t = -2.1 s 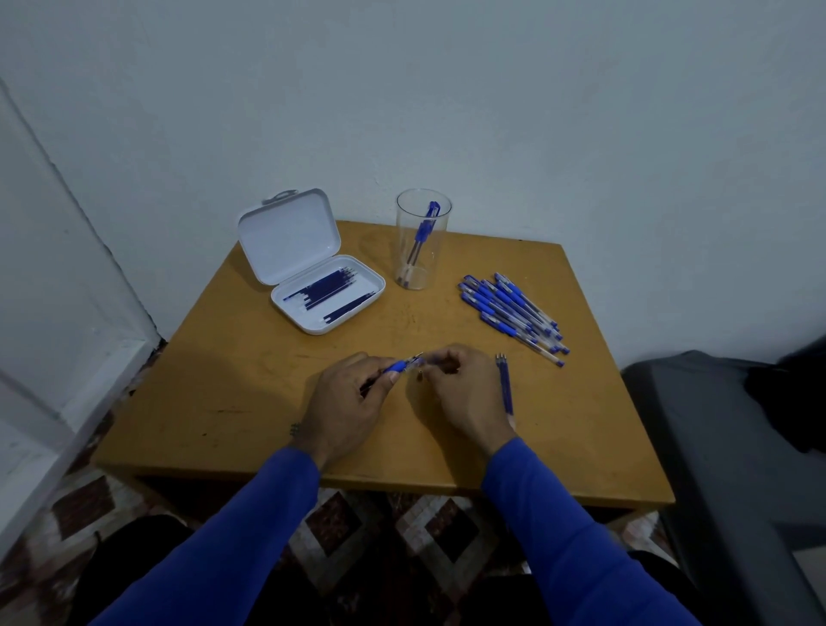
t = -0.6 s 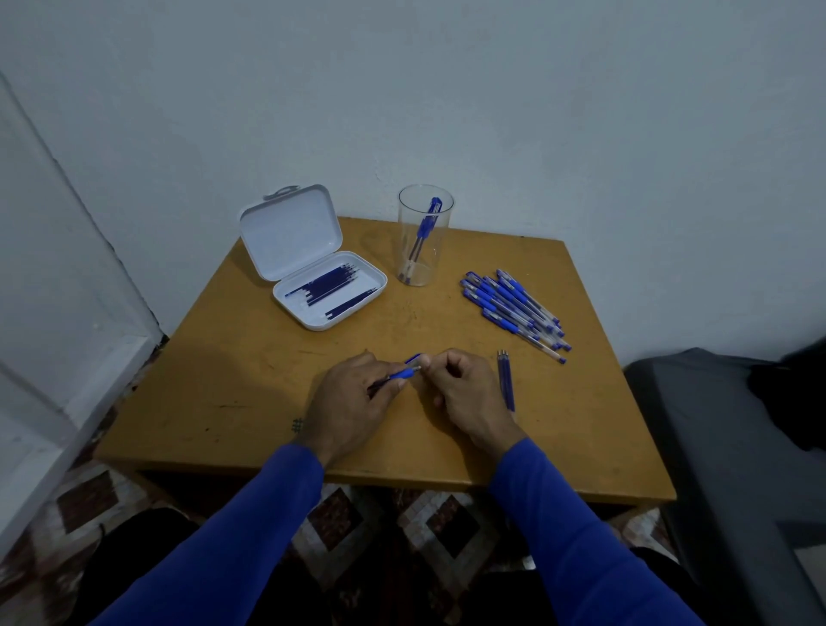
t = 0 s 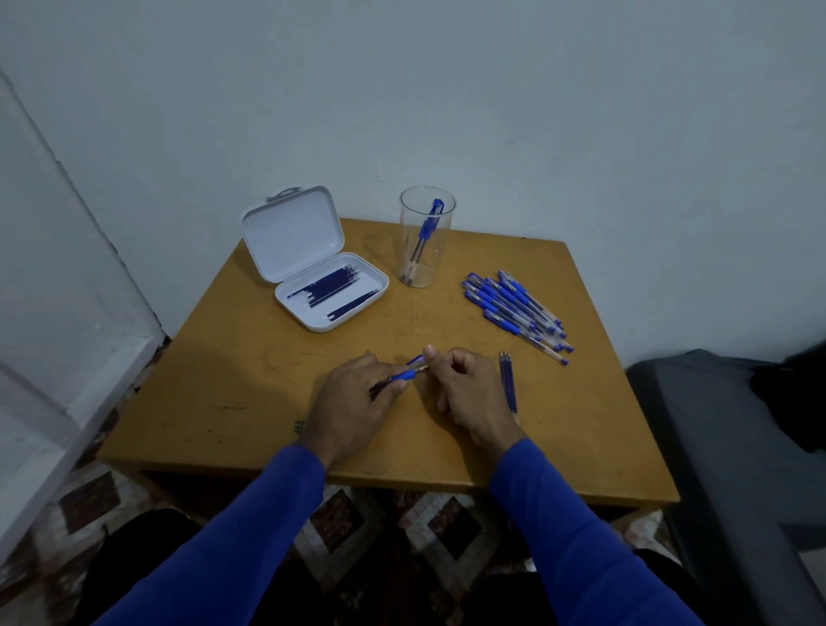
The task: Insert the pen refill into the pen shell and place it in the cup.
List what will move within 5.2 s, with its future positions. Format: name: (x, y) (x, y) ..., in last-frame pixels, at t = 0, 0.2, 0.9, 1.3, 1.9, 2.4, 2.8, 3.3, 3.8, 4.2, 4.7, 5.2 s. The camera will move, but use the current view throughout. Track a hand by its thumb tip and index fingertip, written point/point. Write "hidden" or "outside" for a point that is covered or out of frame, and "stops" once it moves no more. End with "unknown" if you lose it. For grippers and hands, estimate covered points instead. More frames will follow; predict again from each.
clear pen with blue grip: (386, 381) (386, 382) (385, 381) (385, 381) (380, 375) (381, 377) (382, 378) (386, 377) (386, 378) (392, 365) (454, 233) (437, 182)
clear and blue pen cap: (414, 359) (414, 359) (414, 359) (414, 359) (420, 359) (435, 351) (430, 354) (426, 361) (422, 363) (429, 342) (472, 195) (454, 144)
left hand: (403, 378)/(407, 360) (403, 379)/(409, 362) (403, 378)/(409, 361) (401, 378)/(405, 363) (393, 370)/(393, 354) (395, 372)/(397, 356) (397, 373)/(398, 356) (393, 377)/(394, 363) (392, 379)/(393, 367) (403, 368)/(402, 351) (435, 325)/(428, 300) (443, 319)/(438, 302)
right hand: (430, 345)/(429, 373) (428, 366)/(422, 368) (426, 364)/(422, 369) (428, 363)/(423, 353) (413, 365)/(417, 359) (437, 355)/(429, 347) (428, 354)/(425, 347) (421, 362)/(426, 353) (420, 362)/(424, 355) (420, 345)/(432, 330) (467, 205)/(472, 185) (455, 143)/(454, 131)

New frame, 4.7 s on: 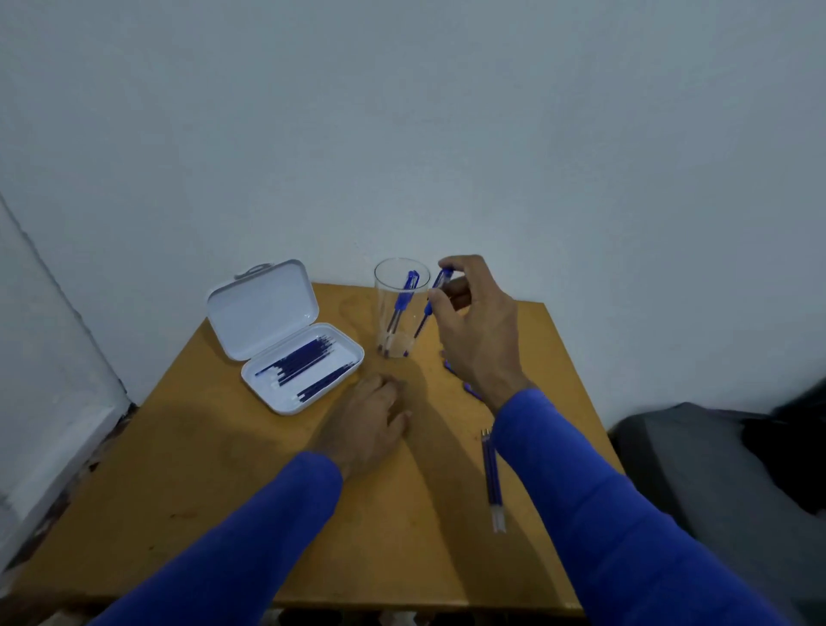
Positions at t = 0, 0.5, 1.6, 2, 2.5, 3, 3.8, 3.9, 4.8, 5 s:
clear pen with blue grip: (427, 312) (409, 259) (394, 310) stops
clear pen with blue grip: (478, 395) (478, 395) (478, 395) (478, 395) (484, 398) (451, 380) (338, 489) (339, 495) (348, 501) (346, 502)
clear and blue pen cap: (443, 278) (425, 224) (404, 276) stops
clear and blue pen cap: (471, 390) (471, 390) (471, 390) (471, 390) (472, 395) (436, 366) (375, 449) (376, 454) (382, 468) (389, 456)
left hand: (411, 405)/(404, 376) (420, 397)/(415, 376) (418, 400)/(416, 384) (432, 407)/(430, 389) (433, 405)/(430, 389) (417, 415)/(416, 391) (353, 477)/(358, 463) (357, 481)/(361, 471) (359, 484)/(366, 488) (357, 484)/(366, 480)
right hand: (438, 289)/(441, 269) (425, 225)/(423, 214) (458, 300)/(450, 300) (491, 392)/(487, 390) (490, 397)/(490, 391) (444, 381)/(440, 346) (363, 452)/(365, 448) (368, 457)/(366, 455) (384, 463)/(374, 461) (392, 450)/(384, 451)

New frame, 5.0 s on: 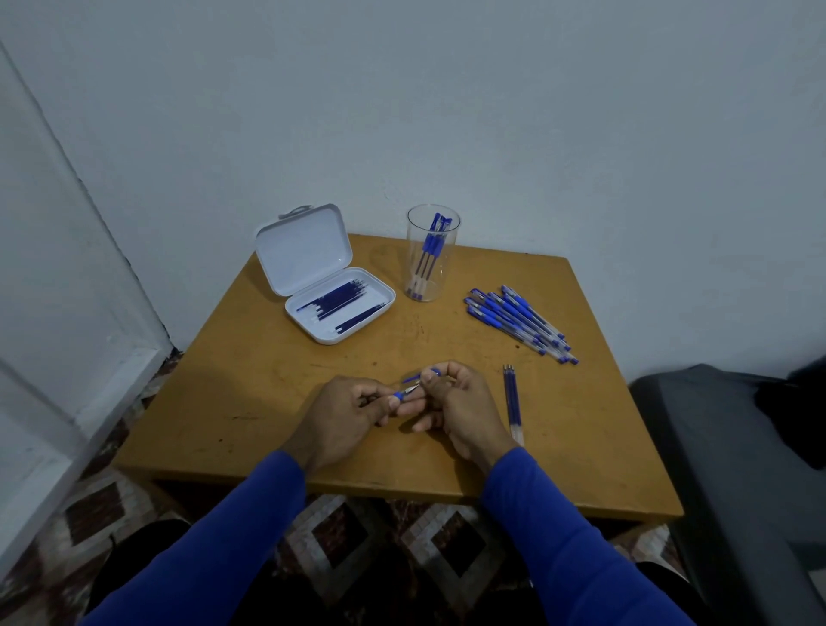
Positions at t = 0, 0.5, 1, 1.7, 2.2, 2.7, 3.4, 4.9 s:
left hand: (394, 398)/(401, 396) (399, 396)/(405, 393) (399, 398)/(399, 379) (398, 399)/(403, 385) (397, 397)/(402, 382) (399, 398)/(402, 381) (397, 397)/(402, 383) (393, 392)/(396, 380)
right hand: (425, 370)/(417, 372) (423, 373)/(425, 373) (432, 357)/(422, 382) (420, 388)/(416, 386) (422, 388)/(415, 373) (418, 378)/(417, 381) (416, 383)/(414, 370) (421, 378)/(414, 382)

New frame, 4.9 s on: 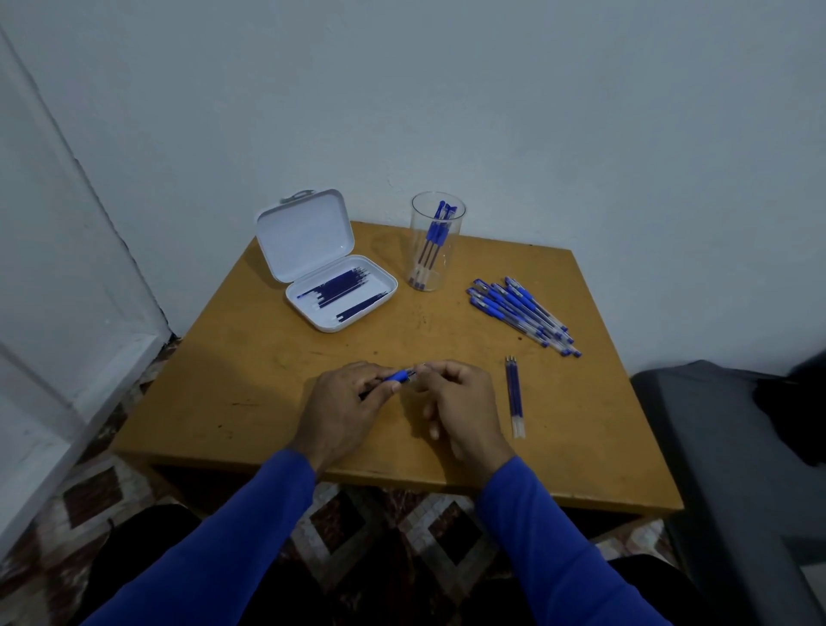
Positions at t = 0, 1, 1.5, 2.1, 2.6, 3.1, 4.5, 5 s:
clear pen with blue grip: (381, 382) (382, 381) (381, 379) (380, 379) (380, 379) (381, 375) (273, 332) (272, 333)
blue ink refill: hidden (455, 346) (506, 359) (520, 373) (521, 372) hidden hidden hidden
left hand: (394, 381)/(398, 369) (394, 379)/(398, 368) (395, 376)/(397, 364) (395, 376)/(395, 363) (395, 377)/(395, 364) (395, 374)/(395, 361) (284, 324)/(287, 319) (285, 325)/(288, 320)
right hand: (423, 367)/(416, 371) (472, 332)/(469, 326) (500, 358)/(507, 359) (501, 365)/(519, 361) (505, 364)/(519, 360) (499, 359)/(513, 353) (332, 310)/(329, 307) (333, 313)/(327, 310)

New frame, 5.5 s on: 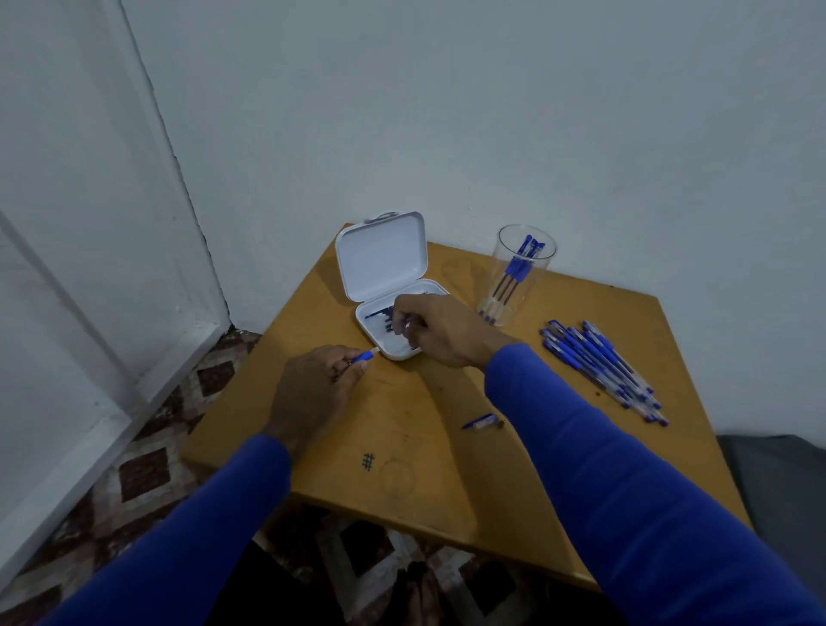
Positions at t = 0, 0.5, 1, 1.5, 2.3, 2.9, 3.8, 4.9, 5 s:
clear pen with blue grip: (347, 363) (430, 402) (468, 427) (466, 429) (465, 429) (464, 426) (467, 425) stops
blue ink refill: (410, 323) (506, 348) (567, 395) (558, 401) (555, 401) (510, 422) hidden hidden hidden
left hand: (363, 359)/(361, 350) (446, 401)/(450, 393) (486, 429)/(492, 418) (483, 433)/(491, 420) (484, 431)/(493, 420) (481, 429)/(486, 415) (480, 430)/(484, 412) (483, 436)/(488, 421) (484, 436)/(489, 421)
right hand: (418, 330)/(402, 331) (482, 375)/(481, 377) (531, 406)/(522, 412) (527, 410)/(519, 416) (522, 409)/(514, 412) (510, 409)/(503, 419) (508, 417)/(503, 414) (513, 422)/(508, 413) (514, 422)/(507, 424)

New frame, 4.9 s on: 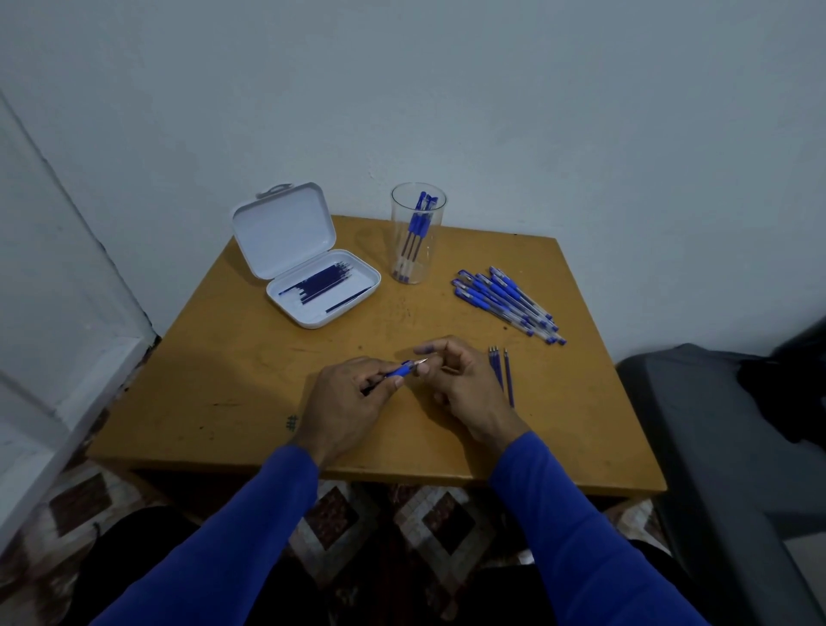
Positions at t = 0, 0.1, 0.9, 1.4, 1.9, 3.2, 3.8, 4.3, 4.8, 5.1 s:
clear pen with blue grip: (383, 377) (384, 377) (383, 377) (384, 377) (378, 372) (384, 382) (383, 379) (384, 379) (417, 318) (443, 222)
clear and blue pen cap: (405, 363) (405, 363) (405, 363) (405, 363) hidden (432, 357) (425, 361) (423, 360) (447, 290) (460, 185)
left hand: (398, 378)/(402, 365) (398, 378)/(402, 364) (398, 379)/(402, 364) (398, 379)/(402, 364) (393, 372)/(396, 357) (399, 379)/(400, 362) (398, 380)/(396, 364) (396, 380)/(395, 366) (401, 356)/(398, 324) (426, 325)/(424, 304)
right hand: (421, 360)/(417, 353) (423, 360)/(417, 363) (420, 364)/(414, 359) (422, 364)/(414, 362) (427, 368)/(420, 339) (443, 357)/(430, 345) (425, 362)/(430, 357) (421, 361)/(426, 356) (435, 294)/(446, 279) (453, 194)/(458, 176)

